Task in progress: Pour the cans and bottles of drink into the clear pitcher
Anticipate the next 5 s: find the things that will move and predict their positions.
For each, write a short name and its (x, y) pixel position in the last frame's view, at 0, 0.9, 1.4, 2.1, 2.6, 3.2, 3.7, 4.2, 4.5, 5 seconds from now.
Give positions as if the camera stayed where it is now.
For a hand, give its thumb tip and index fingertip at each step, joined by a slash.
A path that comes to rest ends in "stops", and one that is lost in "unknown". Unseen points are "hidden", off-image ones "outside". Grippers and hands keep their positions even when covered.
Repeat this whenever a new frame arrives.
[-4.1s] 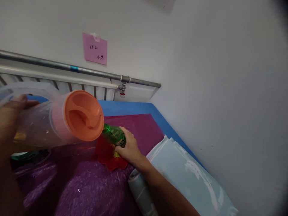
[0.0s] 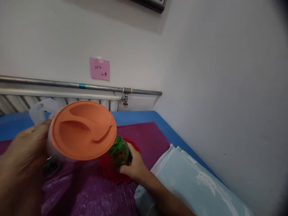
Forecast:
clear pitcher with orange lid: hidden (82, 152) (74, 155) (67, 159) stops
green plastic bottle: (120, 152) (128, 151) (125, 152) (118, 159) (113, 166) (112, 169) (110, 172) (111, 172) (111, 168) (112, 169)
green bottle cap: hidden hidden outside outside (83, 172) (98, 172) (95, 170) (98, 173) (98, 164) (100, 166)
right hand: (117, 170)/(117, 144) (122, 161)/(124, 140) (120, 161)/(124, 142) (115, 172)/(117, 144) (115, 178)/(111, 149) (113, 180)/(109, 152) (111, 185)/(106, 154) (112, 181)/(107, 157) (109, 180)/(107, 153) (111, 182)/(107, 154)

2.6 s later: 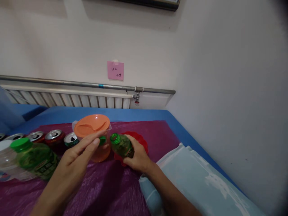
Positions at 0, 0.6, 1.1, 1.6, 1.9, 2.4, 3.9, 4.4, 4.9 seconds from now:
green plastic bottle: (123, 146) (122, 147) (120, 148) (121, 149) (121, 147) (121, 147) (168, 116) (167, 116) (161, 118)
green bottle cap: (103, 140) (112, 140) (110, 139) (112, 142) (112, 135) (114, 135) (173, 105) (172, 105) (166, 105)
left hand: (101, 138)/(102, 131) (110, 147)/(114, 136) (107, 147)/(110, 137) (108, 151)/(111, 138) (112, 147)/(112, 131) (111, 144)/(114, 134) unknown
right hand: (124, 158)/(122, 136) (123, 159)/(120, 138) (121, 162)/(118, 139) (122, 160)/(118, 141) (119, 159)/(118, 138) (121, 160)/(119, 139) (163, 118)/(169, 113) (165, 119)/(172, 116) (145, 141)/(148, 133)

